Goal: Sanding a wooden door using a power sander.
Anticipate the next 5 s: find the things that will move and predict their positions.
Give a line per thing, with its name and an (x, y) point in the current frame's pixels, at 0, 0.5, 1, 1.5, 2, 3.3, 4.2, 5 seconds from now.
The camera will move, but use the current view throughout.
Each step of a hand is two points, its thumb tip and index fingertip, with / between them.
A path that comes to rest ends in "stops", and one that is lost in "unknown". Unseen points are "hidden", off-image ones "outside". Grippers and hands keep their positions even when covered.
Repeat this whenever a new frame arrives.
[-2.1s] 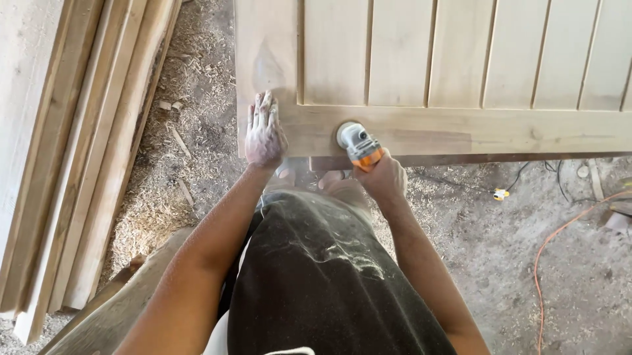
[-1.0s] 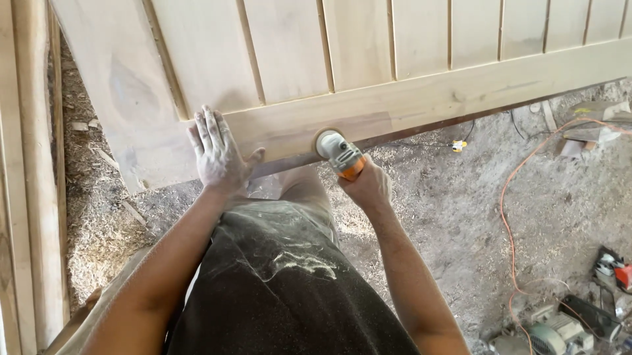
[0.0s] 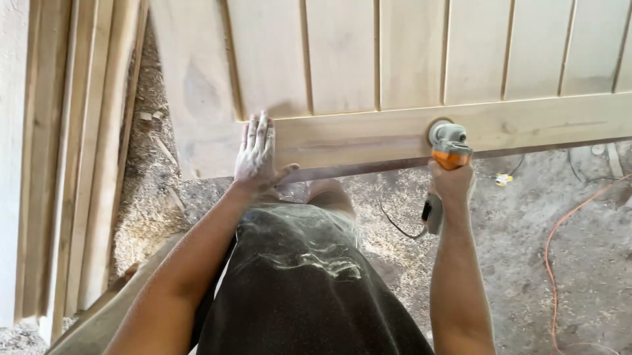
orange and grey power sander: (449, 148) (324, 155) (343, 168) (409, 163) (486, 158) (335, 175) (369, 141) (366, 140)
left hand: (297, 166)/(261, 117) (258, 159)/(234, 119) (263, 154)/(236, 115) (304, 166)/(283, 119) (307, 171)/(279, 119) (258, 143)/(232, 111) (256, 143)/(227, 112) (253, 139)/(228, 111)
right hand: (433, 162)/(448, 157) (318, 175)/(335, 169) (341, 188)/(356, 179) (401, 180)/(418, 174) (467, 167)/(485, 159) (335, 196)/(348, 184) (362, 162)/(379, 156) (364, 160)/(379, 154)

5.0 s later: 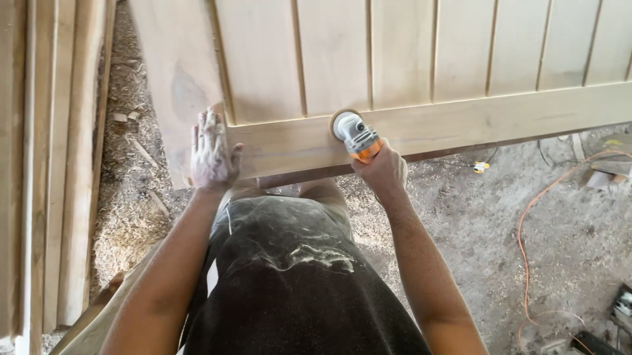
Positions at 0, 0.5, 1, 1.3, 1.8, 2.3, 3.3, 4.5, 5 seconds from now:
orange and grey power sander: (358, 138) (445, 134) (412, 135) (435, 136) (451, 154) (339, 160) (202, 176) (201, 165) (201, 159)
left hand: (244, 141)/(215, 113) (241, 140)/(214, 112) (241, 141)/(216, 113) (243, 139)/(213, 111) (237, 137)/(197, 110) (222, 162)/(196, 121) (110, 188)/(89, 181) (175, 194)/(174, 166) (179, 170)/(189, 169)
right hand: (357, 158)/(371, 151) (434, 152)/(448, 146) (407, 154)/(420, 147) (426, 154)/(438, 151) (438, 170)/(452, 164) (328, 182)/(342, 177) (203, 201)/(222, 186) (205, 189)/(221, 173) (205, 185)/(223, 169)

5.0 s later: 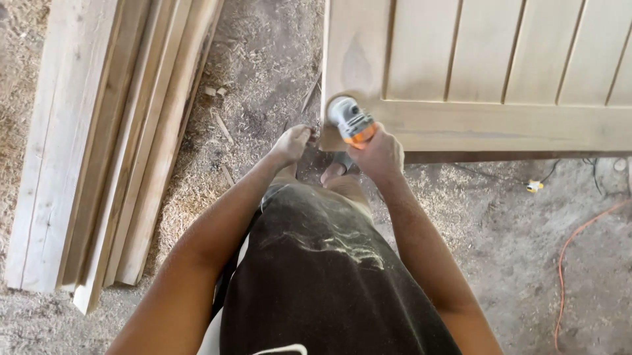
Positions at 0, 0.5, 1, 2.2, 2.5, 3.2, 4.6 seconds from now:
orange and grey power sander: (354, 123) (407, 124) (405, 120) (394, 140) (349, 146) (428, 144) (439, 161)
left hand: (310, 135)/(313, 137) (327, 123)/(320, 125) (313, 120)/(319, 131) (308, 106)/(318, 117) (301, 101)/(314, 114) (326, 128)/(322, 121) (332, 127)/(325, 121)
right hand: (353, 148)/(371, 135) (401, 145)/(414, 137) (396, 138)/(409, 135) (380, 159)/(396, 156) (349, 165)/(363, 159) (420, 162)/(434, 155) (427, 176)/(442, 171)

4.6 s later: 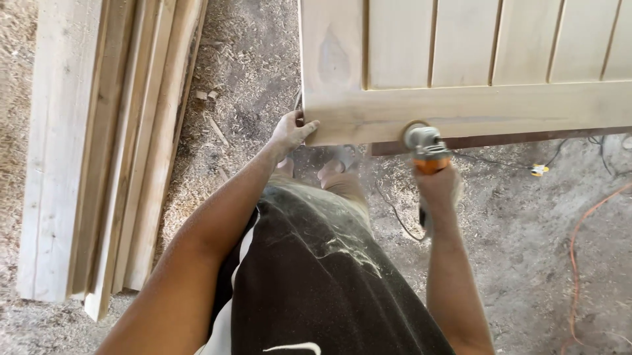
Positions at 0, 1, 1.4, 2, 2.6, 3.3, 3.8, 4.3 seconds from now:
orange and grey power sander: (428, 151) (347, 137) (374, 132) (457, 135) (570, 137) (426, 109) (334, 139) (342, 146)
left hand: (315, 123)/(310, 117) (268, 102)/(291, 114) (291, 104)/(276, 87) (388, 127)/(363, 88) (381, 129)/(348, 90) (274, 108)/(242, 90) (256, 100)/(229, 84) (289, 78)/(267, 54)
right hand: (416, 167)/(431, 161) (347, 155)/(362, 150) (370, 152)/(385, 145) (452, 153)/(466, 146) (553, 146)/(567, 136) (414, 128)/(427, 122) (332, 160)/(348, 150) (342, 161)/(357, 156)

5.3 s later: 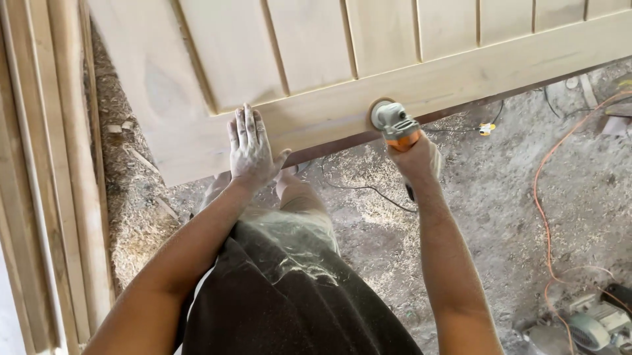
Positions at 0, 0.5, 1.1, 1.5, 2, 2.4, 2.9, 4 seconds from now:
orange and grey power sander: (397, 127) (465, 106) (295, 142) (220, 172) (298, 156) (339, 144) (394, 131) (360, 116)
left hand: (289, 152)/(253, 112) (325, 199)/(328, 197) (225, 173)/(225, 177) (151, 161)/(156, 162) (225, 155)/(224, 137) (272, 148)/(269, 124) (328, 145)/(309, 106) (249, 158)/(216, 118)
right hand: (389, 146)/(404, 136) (447, 122)/(461, 117) (289, 166)/(308, 154) (227, 193)/(240, 176) (301, 178)/(313, 159) (343, 165)/(356, 152) (392, 149)/(407, 138) (350, 138)/(366, 127)

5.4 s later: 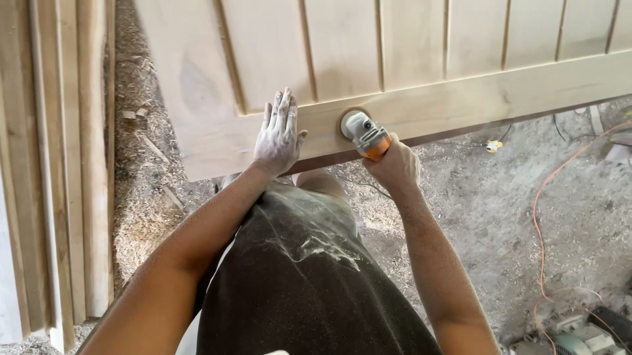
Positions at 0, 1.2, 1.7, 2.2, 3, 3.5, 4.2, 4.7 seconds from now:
orange and grey power sander: (366, 136) (322, 154) (259, 172) (379, 153) (362, 109) (264, 140) (472, 94) (545, 111)
left hand: (306, 132)/(289, 97) (185, 154)/(142, 134) (163, 143)/(123, 118) (288, 135)/(265, 99) (265, 155)/(232, 122) (189, 147)/(139, 125) (362, 136)/(349, 96) (349, 139)/(326, 98)
right hand: (367, 158)/(381, 147) (316, 177)/(334, 166) (266, 191)/(278, 181) (373, 171)/(387, 162) (355, 133)/(369, 125) (271, 164)/(285, 148) (466, 116)/(479, 108) (524, 120)/(537, 120)

